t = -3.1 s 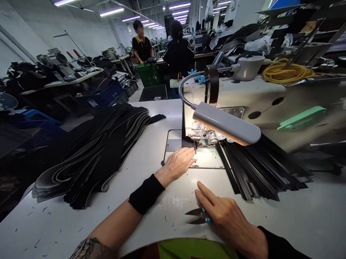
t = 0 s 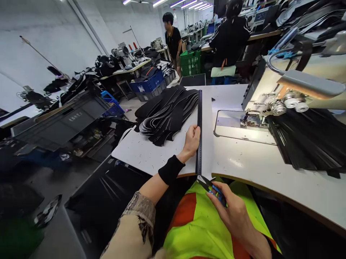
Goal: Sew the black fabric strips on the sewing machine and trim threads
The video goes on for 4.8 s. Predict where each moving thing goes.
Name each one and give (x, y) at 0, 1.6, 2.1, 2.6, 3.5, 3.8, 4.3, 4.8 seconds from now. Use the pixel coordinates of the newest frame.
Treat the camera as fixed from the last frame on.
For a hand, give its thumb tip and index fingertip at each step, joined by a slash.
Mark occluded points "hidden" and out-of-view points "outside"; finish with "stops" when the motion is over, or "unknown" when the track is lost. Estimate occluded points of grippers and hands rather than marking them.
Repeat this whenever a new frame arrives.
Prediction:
blue-handled thread snips: (212, 189) (215, 147) (225, 154) (231, 158) (229, 158) (229, 158) (242, 154) (234, 146)
black fabric strip with grey backing: (203, 133) (177, 159) (83, 185) hidden hidden hidden hidden hidden
black fabric strip with grey backing: hidden hidden hidden hidden (178, 109) (179, 109) (200, 115) (202, 125)
left hand: (198, 127)/(201, 128) (154, 190)/(169, 179) (101, 204)/(94, 191) (117, 143)/(121, 138) (173, 135)/(179, 121) (176, 122)/(178, 124) (206, 139)/(208, 142) (200, 150)/(197, 135)
right hand: (211, 193)/(210, 186) (216, 149)/(217, 145) unknown

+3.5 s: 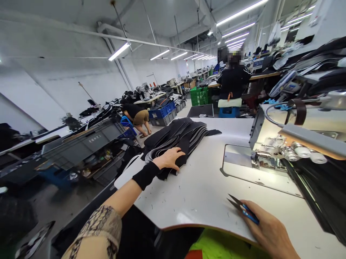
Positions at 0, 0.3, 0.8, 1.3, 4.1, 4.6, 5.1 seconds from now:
blue-handled thread snips: (243, 209) (243, 209) (258, 207) (246, 197) outside outside (298, 214)
black fabric strip with grey backing: (185, 142) (186, 142) (206, 153) (208, 163) (270, 194) (272, 214) (238, 197)
left hand: (178, 169)/(186, 154) (182, 156)/(185, 157) (212, 181)/(216, 184) (207, 192)/(203, 173) unknown
right hand: (244, 210)/(239, 205) (243, 211)/(239, 207) (247, 203)/(244, 209) (229, 193)/(231, 195) (285, 247)/(274, 226) outside/(261, 245) unknown

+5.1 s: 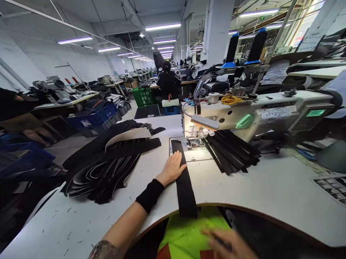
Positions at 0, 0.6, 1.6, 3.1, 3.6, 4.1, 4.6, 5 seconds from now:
blue-handled thread snips: (211, 173) (206, 145) (194, 183) (197, 179) (196, 180) (197, 179) (203, 187) (203, 187)
black fabric strip with grey backing: (184, 180) (183, 180) (182, 182) (188, 177) (188, 176) (188, 174) (191, 172) (193, 173)
narrow black zipper tape: hidden (212, 164) (197, 188) (199, 182) (198, 182) (200, 181) (202, 183) (203, 184)
left hand: (185, 165)/(181, 154) (185, 167)/(180, 155) (185, 159)/(181, 149) (194, 153)/(192, 148) (193, 153)/(192, 148) (185, 156)/(189, 150) (195, 169)/(199, 164) (195, 171)/(199, 165)

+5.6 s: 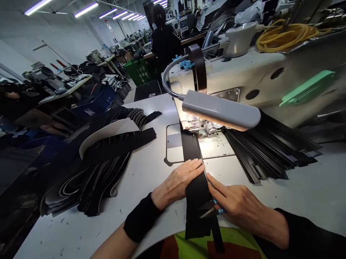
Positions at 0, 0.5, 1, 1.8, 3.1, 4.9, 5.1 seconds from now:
blue-handled thread snips: (211, 209) (215, 209) (211, 203) (213, 198) (211, 199) hidden hidden
black fabric strip with grey backing: (196, 180) (193, 158) (189, 146) (188, 140) (181, 119) (167, 164) (159, 163)
narrow black zipper tape: (209, 193) (203, 164) (197, 147) (196, 143) (185, 120) hidden hidden
left hand: (198, 179)/(205, 168) (199, 178)/(205, 167) (197, 176)/(204, 163) (197, 171)/(203, 168) (193, 146)/(197, 142) (182, 174)/(173, 168) (156, 179)/(159, 174)
right hand: (222, 194)/(207, 184) (221, 195)/(206, 185) (217, 190)/(205, 179) (215, 185)/(205, 177) (220, 184)/(207, 178) unknown

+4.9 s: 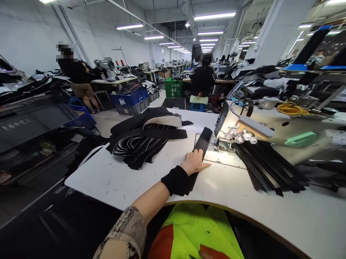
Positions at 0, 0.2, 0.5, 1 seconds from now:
blue-handled thread snips: hidden hidden (193, 243) (187, 232)
black fabric strip with grey backing: (198, 153) (194, 150) (178, 159) (180, 169)
narrow black zipper tape: hidden hidden (172, 159) (174, 170)
left hand: (208, 163)/(201, 158) (189, 160)/(190, 158) (170, 154)/(173, 155) (173, 163)/(175, 163)

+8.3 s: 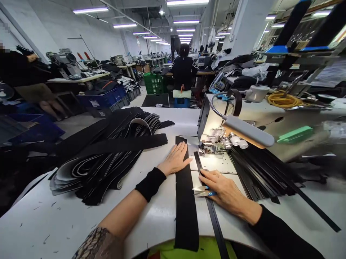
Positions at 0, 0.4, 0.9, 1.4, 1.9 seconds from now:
black fabric strip with grey backing: (185, 189) (193, 193) (197, 191) (200, 190) (200, 188)
left hand: (190, 158)/(187, 146) (203, 162)/(203, 156) (206, 164)/(205, 157) stops
right hand: (208, 188)/(200, 179) (207, 185)/(202, 174) (216, 192)/(204, 176) (217, 189)/(205, 175) (218, 190)/(204, 174)

